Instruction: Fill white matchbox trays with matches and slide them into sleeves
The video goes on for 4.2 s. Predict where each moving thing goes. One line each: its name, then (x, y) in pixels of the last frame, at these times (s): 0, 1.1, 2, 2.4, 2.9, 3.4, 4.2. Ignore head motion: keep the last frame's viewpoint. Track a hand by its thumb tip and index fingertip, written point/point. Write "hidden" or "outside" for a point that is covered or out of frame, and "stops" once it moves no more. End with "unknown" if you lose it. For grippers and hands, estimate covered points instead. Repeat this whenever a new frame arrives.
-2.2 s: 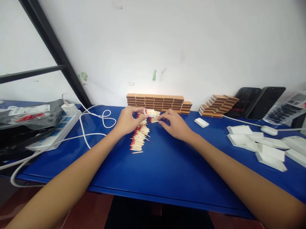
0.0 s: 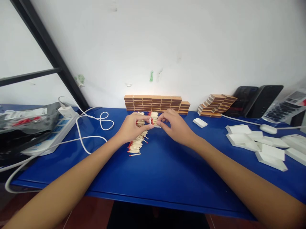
white matchbox tray filled with matches: (155, 122) (153, 119) (152, 119) (152, 119) (152, 118) (152, 118) (151, 116)
orange matchbox sleeve: (217, 96) hidden (216, 96) (216, 96) (212, 97) (211, 96) (192, 97)
left hand: (154, 125)/(153, 122) (152, 123)/(150, 118) (151, 122)/(150, 119) (151, 122)/(149, 119) (151, 122)/(149, 118) (151, 122)/(149, 119) (150, 119)/(147, 113)
right hand: (158, 122)/(158, 124) (201, 101)/(200, 102) (210, 99)/(217, 99) (209, 99)/(218, 98) (210, 98)/(215, 97) (208, 99)/(213, 97) (193, 96)/(196, 96)

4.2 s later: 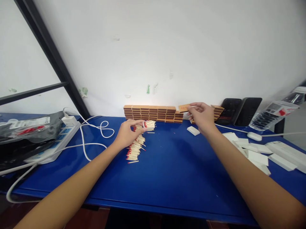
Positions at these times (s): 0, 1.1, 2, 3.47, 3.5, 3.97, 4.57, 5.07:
orange matchbox sleeve: (185, 108) (158, 123) (152, 125) (186, 111) (185, 112) (180, 111) stops
white matchbox tray: (193, 130) (193, 130) (193, 130) (193, 130) (193, 130) (193, 130) (193, 130) (152, 134)
left hand: (148, 128)/(145, 123) (151, 131)/(147, 122) (152, 134)/(148, 125) (148, 130)/(149, 129) (148, 129)/(149, 129) (148, 129)/(149, 129) (147, 128)/(148, 128) (154, 141)/(153, 131)
right hand: (187, 107)/(189, 106) (160, 121)/(162, 121) (155, 128)/(153, 118) (187, 110)/(191, 111) (187, 111)/(190, 111) (180, 114)/(184, 113) (189, 133)/(192, 127) (154, 139)/(149, 132)

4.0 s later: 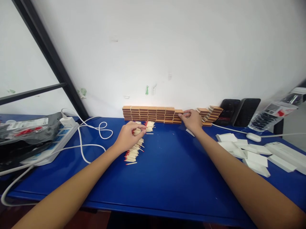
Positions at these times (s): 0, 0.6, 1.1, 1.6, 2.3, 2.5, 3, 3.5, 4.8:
white matchbox tray: (190, 132) (192, 131) (150, 135) (138, 123) (140, 124) (140, 124) (143, 130) (148, 135) (148, 135)
red-tipped match: hidden hidden hidden (150, 134) (150, 134) (150, 134) (156, 129) (150, 134) hidden
left hand: (146, 130)/(147, 130) (145, 129)/(146, 129) (152, 142)/(151, 132) (140, 127)/(138, 119) (141, 129)/(140, 122) (141, 128)/(140, 121) (144, 134)/(143, 126) (148, 141)/(147, 132) (147, 140)/(147, 130)
right hand: (179, 114)/(183, 113) (189, 134)/(191, 128) (152, 140)/(148, 133) (153, 130)/(153, 127) (152, 131)/(153, 132) (153, 131)/(153, 132) (160, 129)/(160, 131) (155, 135)/(155, 136) (155, 135)/(154, 137)

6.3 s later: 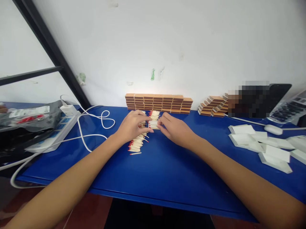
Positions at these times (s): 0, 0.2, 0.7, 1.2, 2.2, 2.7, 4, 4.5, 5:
white matchbox tray: (154, 125) (154, 124) (148, 117) (145, 113) (149, 120) (149, 121) (144, 110) (147, 114) (147, 115)
pinch of red-tipped matches: hidden hidden hidden hidden (162, 130) (162, 130) (160, 131) (153, 124) (157, 126)
left hand: (153, 132)/(152, 120) (153, 133)/(152, 121) (147, 123)/(145, 114) (145, 118)/(142, 112) (148, 126)/(146, 118) (148, 127)/(146, 118) (144, 116)/(141, 108) (146, 119)/(143, 111) (146, 120)/(144, 113)
right hand: (159, 125)/(159, 126) (159, 125)/(160, 127) (161, 123)/(159, 123) (157, 125)/(158, 126) (166, 129)/(169, 132) (167, 128)/(170, 132) (162, 131)/(164, 132) (154, 125)/(155, 125) (159, 124)/(162, 127)

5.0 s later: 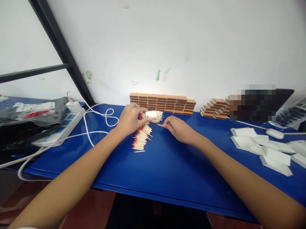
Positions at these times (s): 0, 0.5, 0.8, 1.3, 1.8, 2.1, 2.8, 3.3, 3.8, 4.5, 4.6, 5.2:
white matchbox tray: (151, 114) (159, 125) (155, 119) (149, 114) (149, 114) (149, 114) (150, 116) (157, 124) (152, 116) (149, 113) stops
left hand: (150, 119)/(148, 112) (159, 131)/(158, 121) (154, 124)/(152, 115) (149, 117)/(147, 111) (149, 118)/(146, 111) (149, 119)/(146, 112) (151, 121)/(148, 112) (157, 130)/(155, 120) (152, 122)/(149, 114) (149, 118)/(147, 111) stops
right hand: (163, 124)/(165, 127) (163, 124)/(164, 125) (163, 120)/(163, 122) (159, 124)/(159, 125) (159, 123)/(158, 123) (159, 124)/(160, 125) (163, 126)/(164, 128) (164, 121)/(164, 123) (162, 122)/(163, 123) (160, 123)/(159, 124) (160, 123)/(159, 124) (161, 124)/(161, 125)

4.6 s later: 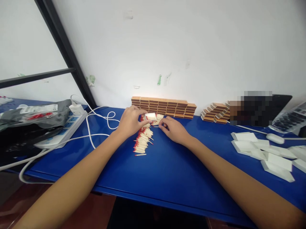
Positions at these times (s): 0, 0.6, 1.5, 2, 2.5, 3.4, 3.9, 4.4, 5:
white matchbox tray: (151, 116) (150, 118) (153, 121) (157, 125) (150, 116) (150, 117) (154, 123) (158, 126) (151, 117)
red-tipped match: hidden hidden hidden hidden hidden (154, 127) (164, 124) (159, 125) hidden
left hand: (150, 121)/(148, 115) (150, 122)/(148, 115) (152, 126)/(150, 117) (156, 131)/(154, 121) (150, 121)/(147, 114) (150, 121)/(148, 115) (153, 129)/(152, 120) (158, 131)/(156, 122) (151, 121)/(147, 115)
right hand: (160, 126)/(160, 127) (161, 127)/(162, 129) (166, 124)/(166, 126) (163, 125)/(162, 126) (159, 127)/(156, 126) (157, 128)/(158, 129) (167, 123)/(169, 126) (161, 125)/(162, 126) (159, 126)/(158, 127)

